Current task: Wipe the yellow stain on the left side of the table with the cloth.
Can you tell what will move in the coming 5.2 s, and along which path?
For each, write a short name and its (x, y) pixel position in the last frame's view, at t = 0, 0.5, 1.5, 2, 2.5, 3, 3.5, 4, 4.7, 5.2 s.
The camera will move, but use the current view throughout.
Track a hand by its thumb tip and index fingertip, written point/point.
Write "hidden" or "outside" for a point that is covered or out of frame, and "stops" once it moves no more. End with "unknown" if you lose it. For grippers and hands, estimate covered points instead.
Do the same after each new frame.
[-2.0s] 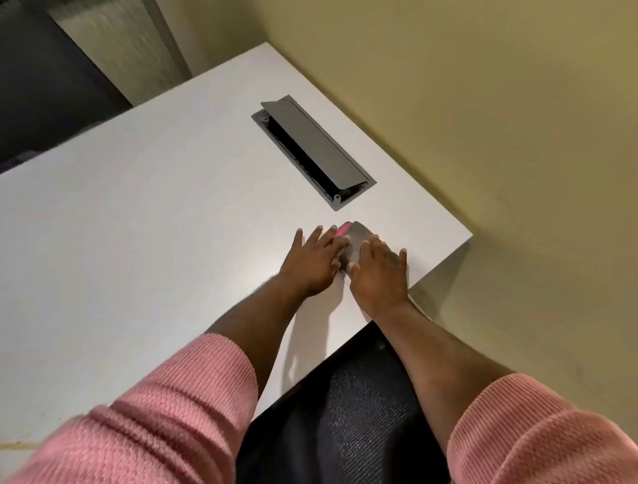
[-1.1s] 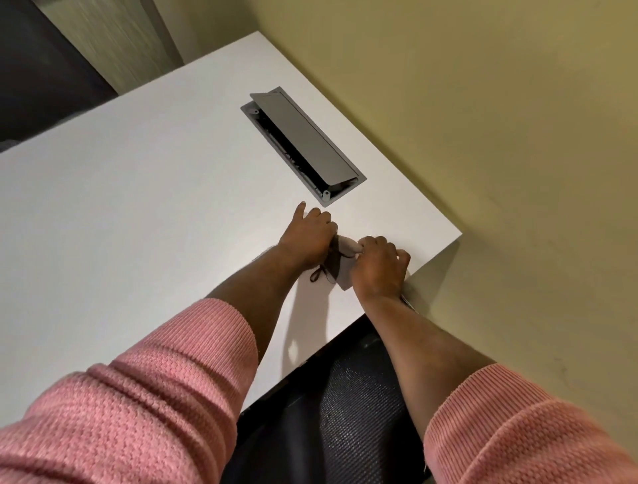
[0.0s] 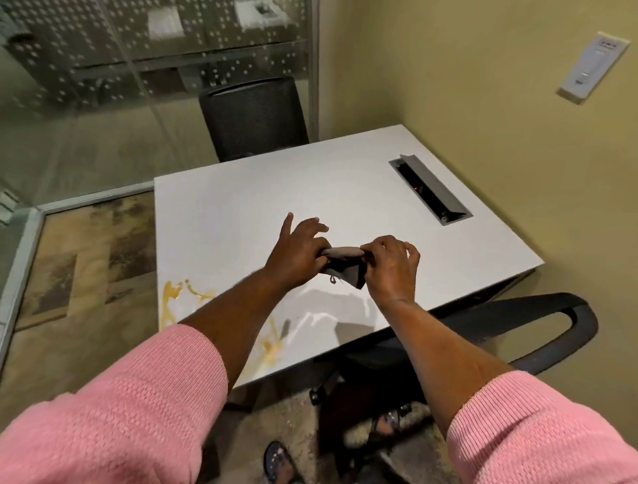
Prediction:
gray cloth with pink trim: (345, 265) (273, 328) (300, 333) (290, 327) (299, 345) (279, 311) (285, 337) (265, 362) (246, 365) (226, 365)
left hand: (323, 256)/(326, 252) (251, 320)/(252, 318) (299, 334)/(280, 317) (301, 318)/(277, 303) (307, 341)/(285, 326) (286, 303)/(270, 292) (291, 331)/(273, 319) (268, 357)/(247, 348) (248, 355)/(225, 351) (227, 359)/(201, 361)
right hand: (372, 262)/(365, 251) (302, 320)/(288, 312) (318, 311)/(311, 297) (319, 310)/(311, 294) (320, 310)/(312, 293) (321, 311)/(312, 293) (320, 311)/(312, 293) (297, 324)/(294, 304) stops

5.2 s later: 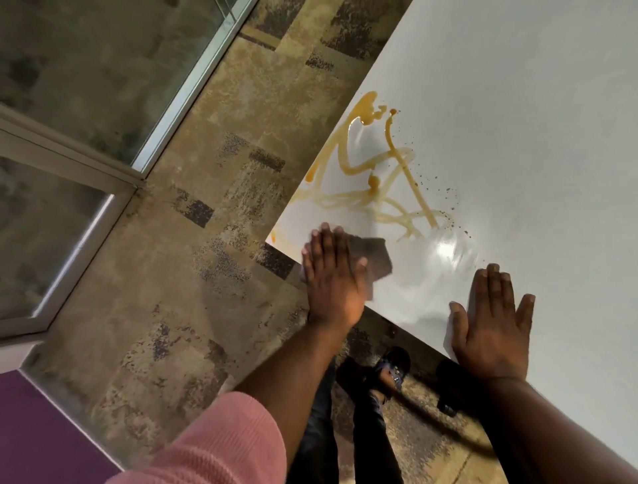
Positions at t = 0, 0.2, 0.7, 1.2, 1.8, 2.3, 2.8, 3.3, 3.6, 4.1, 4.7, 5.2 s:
gray cloth with pink trim: (351, 260) (323, 240) (397, 268) (397, 232) (457, 230) (491, 200) (469, 225) (458, 246) (465, 255) (489, 254) (482, 219) (481, 242)
left hand: (357, 256)/(332, 228) (326, 236)/(304, 213) (416, 268)/(396, 231) (410, 232)/(393, 200) (472, 249)/(456, 206) (511, 221)/(499, 181) (483, 249)/(481, 216) (468, 271)/(473, 234) (477, 284)/(482, 242) (395, 279)/(394, 237) stops
right hand: (463, 304)/(489, 275) (463, 305)/(489, 275) (465, 305)/(488, 274) (468, 306)/(487, 275) (467, 306)/(492, 276) (469, 305)/(492, 274) (466, 304)/(490, 273) (481, 306)/(494, 276) (509, 285)/(519, 256) (454, 250)/(471, 217) (446, 218)/(464, 186) (445, 242)/(461, 208)

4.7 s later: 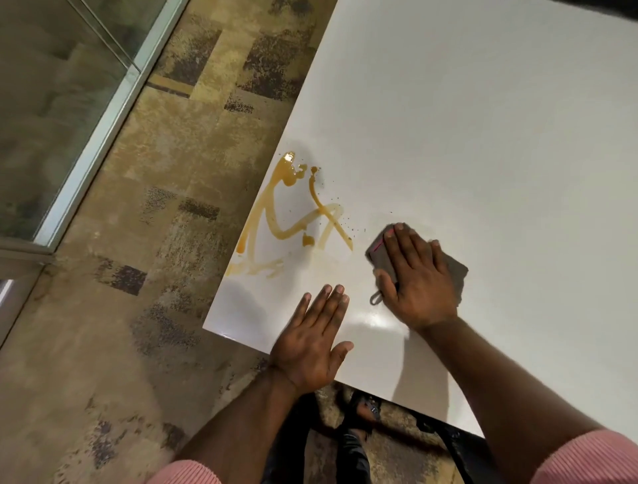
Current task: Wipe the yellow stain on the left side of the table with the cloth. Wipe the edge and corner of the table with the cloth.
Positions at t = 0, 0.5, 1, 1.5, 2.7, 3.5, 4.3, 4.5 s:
gray cloth with pink trim: (416, 265) (420, 289) (413, 286) (384, 248) (342, 259) (272, 327) (286, 295) (289, 279)
left hand: (347, 338)/(340, 295) (347, 339)/(340, 295) (346, 339)/(341, 297) (346, 339)/(341, 296) (261, 325)/(228, 294) (215, 335)/(192, 305) (250, 293)/(253, 283) (252, 296)/(254, 283)
right hand: (383, 269)/(393, 234) (388, 293)/(395, 257) (382, 290)/(389, 255) (352, 250)/(358, 218) (311, 261)/(318, 226) (240, 347)/(235, 307) (327, 298)/(319, 285) (334, 304)/(324, 290)

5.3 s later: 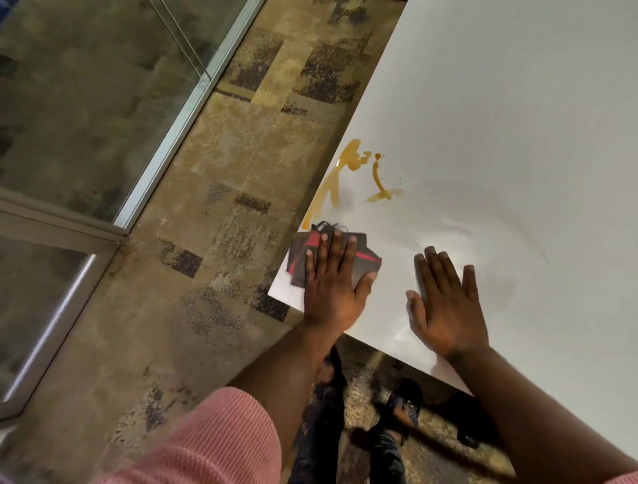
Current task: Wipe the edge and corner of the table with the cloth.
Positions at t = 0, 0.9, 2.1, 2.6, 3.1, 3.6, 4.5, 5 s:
gray cloth with pink trim: (333, 258) (324, 246) (375, 273) (436, 227) (437, 239) (456, 193) (401, 201) (394, 175)
left hand: (370, 273)/(349, 238) (348, 273)/(343, 240) (391, 308)/(402, 276) (455, 269)/(463, 235) (357, 270)/(341, 231) (354, 269)/(342, 230) stops
right hand: (416, 291)/(424, 257) (416, 295)/(425, 256) (438, 286)/(448, 251) (474, 279)/(490, 247) (419, 253)/(424, 223) (433, 198)/(446, 174) (384, 216)/(385, 187) (378, 190)/(377, 163)

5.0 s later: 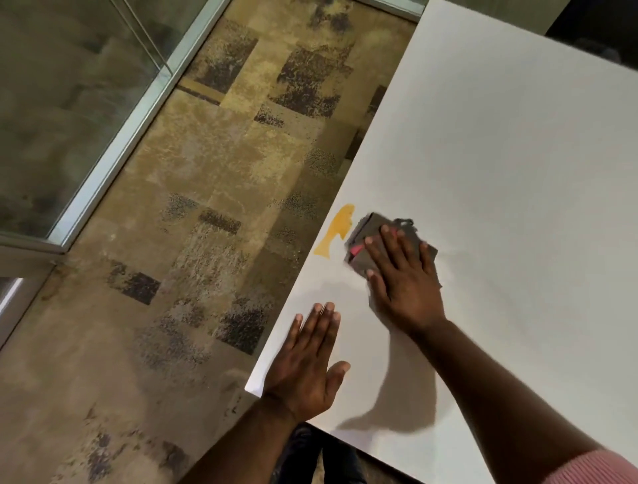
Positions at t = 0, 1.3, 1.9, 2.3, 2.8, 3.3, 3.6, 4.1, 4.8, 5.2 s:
gray cloth with pink trim: (392, 254) (315, 301) (347, 220) (307, 301) (302, 308) (270, 360) (285, 391) (393, 467) outside (290, 400)
left hand: (342, 359)/(332, 313) (318, 307)/(295, 281) (355, 211)/(323, 204) (305, 294)/(290, 290) (298, 305)/(288, 299) (260, 365)/(254, 353) (278, 398)/(252, 389) (391, 469)/(346, 457) outside (283, 405)/(251, 402)
right hand: (374, 269)/(373, 237) (366, 316)/(363, 279) (376, 326)/(382, 286) (376, 327)/(382, 287) (375, 330)/(382, 289) (343, 376)/(343, 327) (345, 372)/(345, 325) (344, 373)/(344, 325) (347, 376)/(344, 326) (348, 369)/(345, 324)

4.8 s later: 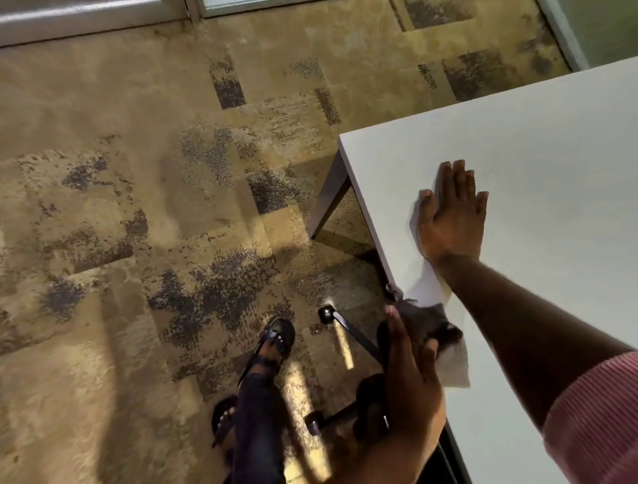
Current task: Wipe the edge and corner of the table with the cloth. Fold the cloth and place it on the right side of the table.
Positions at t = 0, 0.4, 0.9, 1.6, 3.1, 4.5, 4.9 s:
gray cloth with pink trim: (427, 341) (369, 172) (388, 139) (433, 180) (470, 222) hidden hidden
left hand: (429, 338)/(386, 307) (364, 167)/(337, 148) (385, 124)/(382, 115) (458, 212)/(471, 182) (462, 224)/(496, 221) unknown
right hand: (430, 191)/(453, 164) (432, 191)/(453, 165) (434, 191)/(454, 165) (472, 207)/(494, 177) (475, 247)/(478, 242) unknown

